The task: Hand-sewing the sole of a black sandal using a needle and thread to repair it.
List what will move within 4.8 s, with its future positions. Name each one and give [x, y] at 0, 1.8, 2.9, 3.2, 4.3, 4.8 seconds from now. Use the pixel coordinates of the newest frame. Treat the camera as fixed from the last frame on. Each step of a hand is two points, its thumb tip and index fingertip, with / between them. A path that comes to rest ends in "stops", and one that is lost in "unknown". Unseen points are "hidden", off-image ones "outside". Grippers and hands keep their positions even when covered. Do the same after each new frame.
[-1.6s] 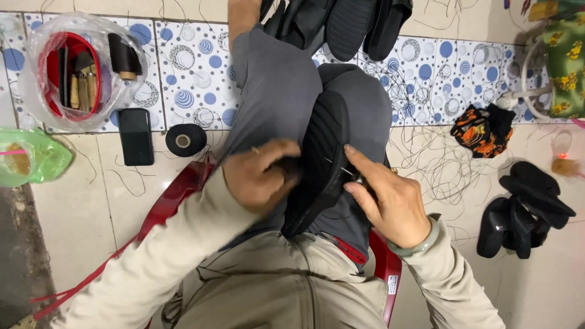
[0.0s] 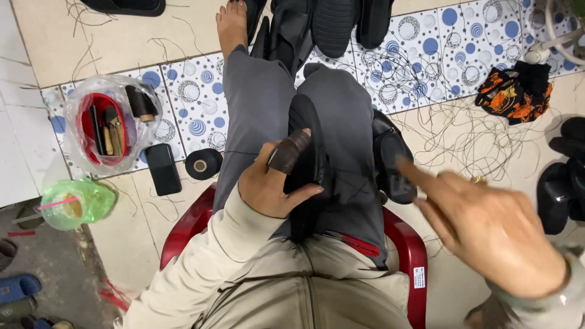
black sandal: [308, 160] [292, 157] [305, 164] [304, 162] [300, 155] [313, 156]
wooden-handled sewing awl: hidden [362, 211] [331, 177] [329, 176] hidden [344, 177]
left hand: [320, 185]/[302, 142] [245, 25]/[270, 28] [315, 194]/[312, 124] [315, 197]/[312, 124] [280, 237]/[285, 226] [320, 194]/[309, 168]
right hand: [414, 197]/[395, 167] [380, 177]/[377, 197] [346, 196]/[325, 172] [347, 196]/[324, 170] [336, 186]/[306, 159] [348, 188]/[331, 158]

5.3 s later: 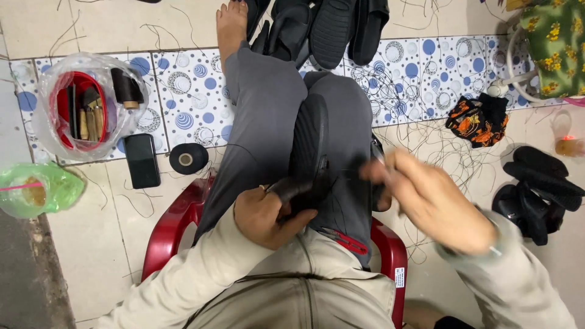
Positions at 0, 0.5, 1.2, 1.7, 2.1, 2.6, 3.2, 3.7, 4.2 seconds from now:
wooden-handled sewing awl: [381, 163] [348, 172] [356, 178] [455, 216] [423, 184] [335, 162] [344, 166] stops
black sewing thread: [346, 172] [331, 163] [328, 167] hidden hidden hidden hidden hidden hidden
left hand: [313, 209]/[301, 178] [317, 195]/[303, 157] [306, 207]/[275, 203] [266, 22]/[289, 29] [218, 89]/[193, 83] [320, 190]/[315, 107] [324, 190]/[322, 111] [297, 209]/[301, 198] [303, 168]/[300, 119]
right hand: [382, 186]/[372, 190] [327, 184]/[328, 186] [341, 183]/[340, 180] [431, 209]/[436, 213] [417, 187]/[414, 159] [354, 183]/[336, 157] [340, 174]/[347, 165] [338, 175]/[340, 162] [337, 172]/[330, 150]

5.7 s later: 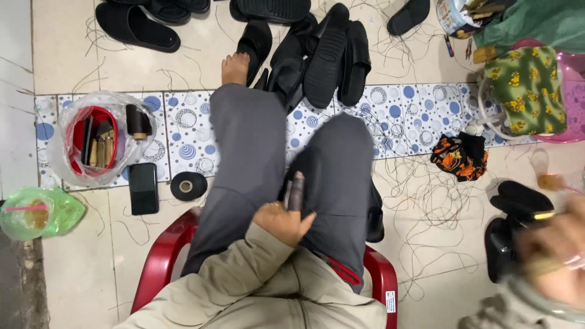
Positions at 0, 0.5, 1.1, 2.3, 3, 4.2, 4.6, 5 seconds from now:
black sandal: [303, 183] [287, 175] [287, 175] [297, 173] [292, 176] stops
wooden-handled sewing awl: [544, 265] [364, 217] [398, 196] [314, 193] [319, 201] [327, 211] [423, 247] [400, 207]
left hand: [310, 210]/[297, 173] [280, 151]/[264, 170] [202, 120]/[188, 118] [309, 206]/[312, 153] [283, 194]/[287, 172] [279, 231]/[265, 230] [249, 71]/[259, 74] [197, 120]/[184, 122]
right hand: [408, 228]/[397, 214] [341, 217]/[342, 221] [389, 194]/[391, 178] [315, 198]/[319, 192] [316, 205]/[312, 177] [314, 211]/[316, 210] [411, 247]/[417, 252] [391, 209]/[392, 189]

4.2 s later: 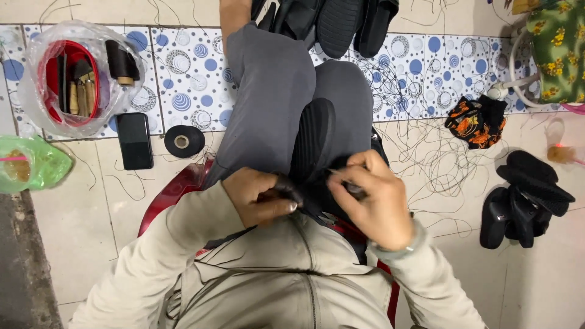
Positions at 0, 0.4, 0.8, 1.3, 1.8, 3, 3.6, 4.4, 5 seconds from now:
black sandal: [313, 146] [313, 146] [313, 146] [312, 148] [314, 141] [325, 139] [317, 135] [321, 136] [321, 132]
wooden-handled sewing awl: [351, 186] [459, 233] [434, 185] [330, 175] [331, 166] [348, 180] [414, 185] [367, 181] [370, 178]
black sewing thread: [315, 181] hidden hidden hidden hidden hidden [370, 177] [351, 165] [334, 154]
left hand: [295, 205]/[278, 203] [263, 1]/[275, 6] [195, 65]/[179, 67] [312, 189]/[325, 121] [309, 184]/[331, 117] [314, 180]/[313, 139] [322, 178]/[318, 142] [327, 163]/[310, 114] [304, 192]/[322, 181]
right hand: [336, 185]/[337, 184] [445, 232]/[450, 238] [423, 187]/[428, 164] [342, 191]/[333, 165] [331, 174]/[335, 164] [356, 191]/[345, 153] [424, 196]/[407, 180] [348, 181]/[352, 183] [358, 176]/[363, 153]

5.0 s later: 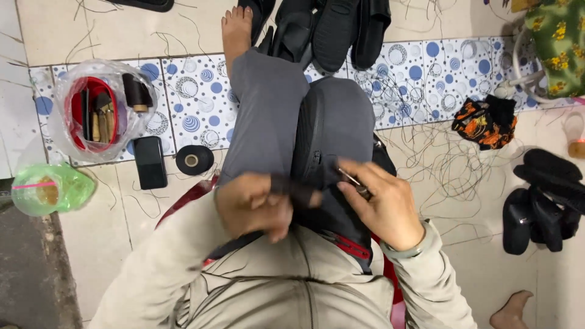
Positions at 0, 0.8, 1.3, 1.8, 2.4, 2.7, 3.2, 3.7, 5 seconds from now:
black sandal: [309, 146] [309, 146] [309, 146] [309, 146] [315, 135] [319, 135] [319, 133] [303, 147] [316, 135]
wooden-handled sewing awl: [356, 186] [434, 218] [401, 229] [399, 202] [396, 161] [355, 166] [336, 168] hidden [350, 188]
red thread snips: [349, 245] [349, 245] [374, 216] [358, 168] [371, 142] [344, 150] [330, 153] [330, 237] [346, 240]
left hand: [291, 202]/[310, 190] [172, 58]/[173, 63] [334, 151]/[357, 150] [333, 135]/[344, 120] [310, 152]/[306, 151] [311, 149]/[307, 154] [317, 150]/[294, 160] [328, 104]/[306, 91] [309, 212]/[285, 168]
right hand: [346, 184]/[348, 162] [410, 207]/[410, 196] [380, 220]/[377, 205] [340, 159]/[344, 155] [363, 151]/[367, 130] [349, 160]/[352, 140] [339, 144]/[354, 157] [345, 249]/[338, 228] [343, 207]/[341, 183]

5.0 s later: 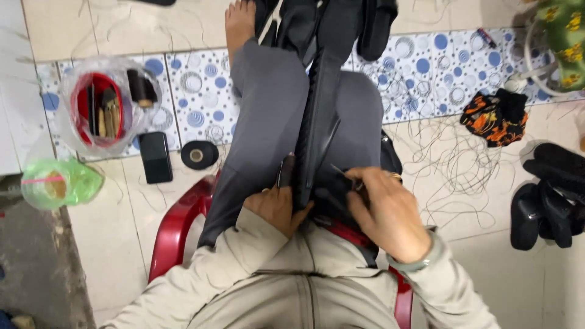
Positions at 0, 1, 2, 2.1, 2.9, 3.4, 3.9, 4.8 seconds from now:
wooden-handled sewing awl: [352, 181] [321, 197] [318, 196] [318, 196] hidden hidden [316, 210] [322, 207]
left hand: [310, 205]/[286, 161] [296, 194]/[291, 164] [286, 273]/[294, 252] [286, 244]/[296, 220] [290, 234]/[297, 228] [294, 225]/[298, 182] [288, 252]/[283, 234] [284, 193]/[290, 167]
right hand: [344, 201]/[342, 176] [319, 205]/[324, 201] [328, 197]/[321, 199] [328, 204]/[322, 204] [314, 233]/[303, 199] [312, 222]/[309, 166] [311, 236]/[309, 234] [319, 214]/[319, 181]

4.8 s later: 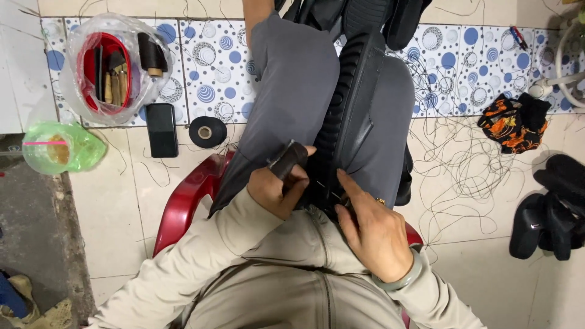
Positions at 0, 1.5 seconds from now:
wooden-handled sewing awl: [343, 201] [358, 207]
right hand: [339, 208]/[343, 174] [353, 210]/[351, 200]

